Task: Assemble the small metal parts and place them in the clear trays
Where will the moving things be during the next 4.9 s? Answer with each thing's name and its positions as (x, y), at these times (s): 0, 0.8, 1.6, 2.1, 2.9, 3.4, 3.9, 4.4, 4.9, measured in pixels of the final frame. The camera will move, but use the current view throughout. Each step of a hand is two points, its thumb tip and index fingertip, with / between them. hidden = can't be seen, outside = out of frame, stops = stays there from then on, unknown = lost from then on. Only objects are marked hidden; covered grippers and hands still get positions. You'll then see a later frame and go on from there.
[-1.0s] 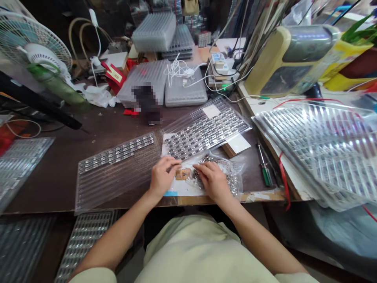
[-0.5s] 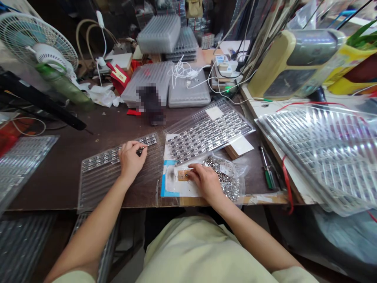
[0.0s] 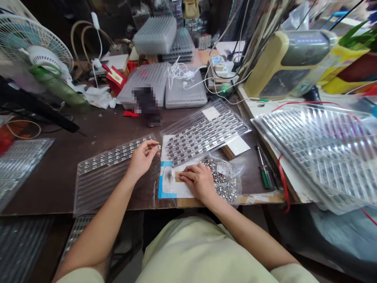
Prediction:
small silver metal hinge part: (159, 147) (178, 175) (184, 177) (179, 173) (186, 171) (190, 175) (151, 147) hidden hidden
small silver metal hinge part: hidden hidden hidden hidden hidden hidden hidden (164, 140) (168, 159)
left hand: (159, 147)/(160, 145) (177, 175)/(180, 173) (183, 177)/(185, 174) (177, 172)/(178, 170) (184, 172)/(185, 170) (190, 176)/(192, 173) (154, 149)/(155, 148) (163, 142)/(163, 143) (165, 160)/(168, 156)
right hand: (180, 176)/(179, 174) (200, 174)/(201, 174) (201, 171)/(196, 169) (181, 175)/(180, 174) (199, 174)/(199, 174) (200, 174)/(197, 173) (183, 176)/(185, 177) (187, 175)/(185, 169) (197, 173)/(197, 173)

